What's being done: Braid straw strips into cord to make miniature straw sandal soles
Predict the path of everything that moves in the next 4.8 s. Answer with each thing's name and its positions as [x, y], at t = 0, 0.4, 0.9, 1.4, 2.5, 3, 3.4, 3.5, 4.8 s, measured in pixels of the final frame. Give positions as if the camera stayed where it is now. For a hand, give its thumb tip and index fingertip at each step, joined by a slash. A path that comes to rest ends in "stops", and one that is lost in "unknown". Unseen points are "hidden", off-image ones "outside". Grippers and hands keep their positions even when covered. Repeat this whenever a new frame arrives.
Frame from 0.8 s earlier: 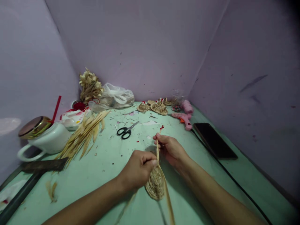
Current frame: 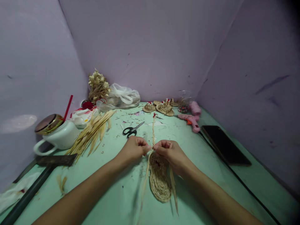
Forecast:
braided straw cord with red tip: [154, 140] [152, 139] [154, 139] [152, 139] [150, 142] [149, 140] [151, 145] [150, 143] [155, 140]
left hand: [150, 148]/[148, 152] [152, 160]/[153, 159] [150, 144]/[145, 154] [152, 148]/[149, 149] [151, 152]/[149, 156] [147, 152]/[149, 153] [150, 154]/[144, 154] [149, 152]/[145, 152] [157, 148]/[150, 155]
right hand: [153, 147]/[156, 151] [152, 148]/[153, 149] [152, 144]/[155, 148] [151, 147]/[153, 149] [150, 151]/[153, 150] [153, 157]/[149, 159] [147, 172]/[142, 172] [144, 172]/[145, 173] [152, 152]/[155, 151]

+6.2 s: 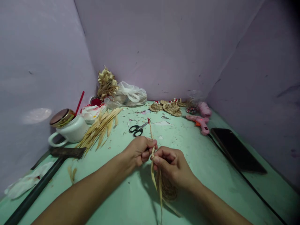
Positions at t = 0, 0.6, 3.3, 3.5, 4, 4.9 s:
braided straw cord with red tip: [153, 145] [155, 143] hidden [154, 132] [158, 133] [159, 137]
long flat straw strip: hidden hidden [134, 120] [180, 146] [174, 144] [174, 159]
left hand: [155, 142]/[154, 147] [158, 149]/[158, 152] [155, 140]/[156, 141] [157, 140]/[156, 145] [158, 142]/[156, 146] [161, 144]/[158, 148]
right hand: [151, 157]/[154, 165] [155, 147]/[156, 151] [126, 104]/[131, 106] [163, 131]/[168, 135] [167, 142]/[168, 144] [164, 144]/[164, 150]

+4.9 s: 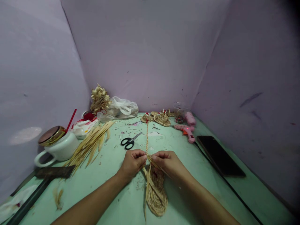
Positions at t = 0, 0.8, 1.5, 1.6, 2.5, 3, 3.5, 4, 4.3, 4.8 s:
braided straw cord with red tip: [147, 149] [153, 150] [153, 151] [151, 150] [151, 151] [147, 150] [139, 158] [138, 168] [147, 154] [147, 154]
long flat straw strip: [162, 170] [142, 197] [142, 197] [142, 197] [130, 194] [125, 197] [119, 201] [118, 214] [122, 192] hidden
left hand: [150, 156]/[147, 160] [152, 161]/[151, 165] [154, 162]/[153, 166] [155, 162]/[153, 165] [147, 163]/[146, 167] [149, 158]/[146, 168] [139, 138]/[137, 144] [138, 145]/[139, 150] [148, 160]/[148, 166] [148, 162]/[147, 165]
right hand: [151, 156]/[152, 162] [150, 163]/[155, 160] [150, 163]/[157, 161] [150, 162]/[157, 161] [150, 159]/[154, 160] [148, 160]/[151, 163] [140, 168]/[143, 170] [134, 179]/[139, 184] [145, 160]/[149, 163] [146, 160]/[148, 161]

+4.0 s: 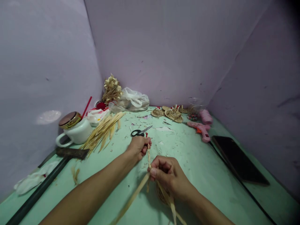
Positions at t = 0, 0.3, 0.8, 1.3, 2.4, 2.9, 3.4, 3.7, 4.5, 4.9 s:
braided straw cord with red tip: [149, 159] [159, 147] [160, 147] [160, 146] [158, 146] [160, 148] [161, 148] [162, 149] [159, 147] [159, 147]
long flat straw strip: [132, 199] [134, 179] hidden hidden hidden hidden hidden hidden hidden hidden
left hand: [149, 138]/[150, 143] [161, 153]/[160, 159] [160, 155]/[159, 158] [161, 153]/[160, 156] [159, 152]/[157, 158] [159, 155]/[158, 159] [161, 158]/[160, 164] [161, 170]/[164, 164] [163, 155]/[160, 159] [160, 161]/[158, 159]
right hand: [148, 169]/[152, 174] [158, 153]/[161, 157] [159, 153]/[160, 154] [160, 154]/[160, 153] [163, 148]/[163, 151] [159, 155]/[163, 160] unknown

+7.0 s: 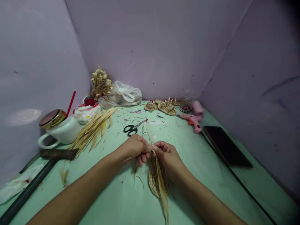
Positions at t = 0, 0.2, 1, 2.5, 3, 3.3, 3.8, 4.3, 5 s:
left hand: [154, 149]/[150, 153] [153, 148]/[149, 151] [150, 151]/[148, 155] [156, 147]/[151, 153] [150, 148]/[149, 154] [151, 157]/[152, 155] [155, 166]/[158, 159] [156, 148]/[155, 153] [151, 151]/[150, 152]

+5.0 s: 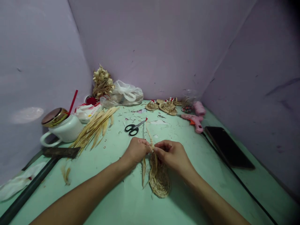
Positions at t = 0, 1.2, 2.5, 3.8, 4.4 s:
right hand: [154, 148]/[153, 148] [152, 149]/[156, 153] [153, 147]/[155, 149] [151, 155]/[149, 161] [153, 150]/[154, 154]

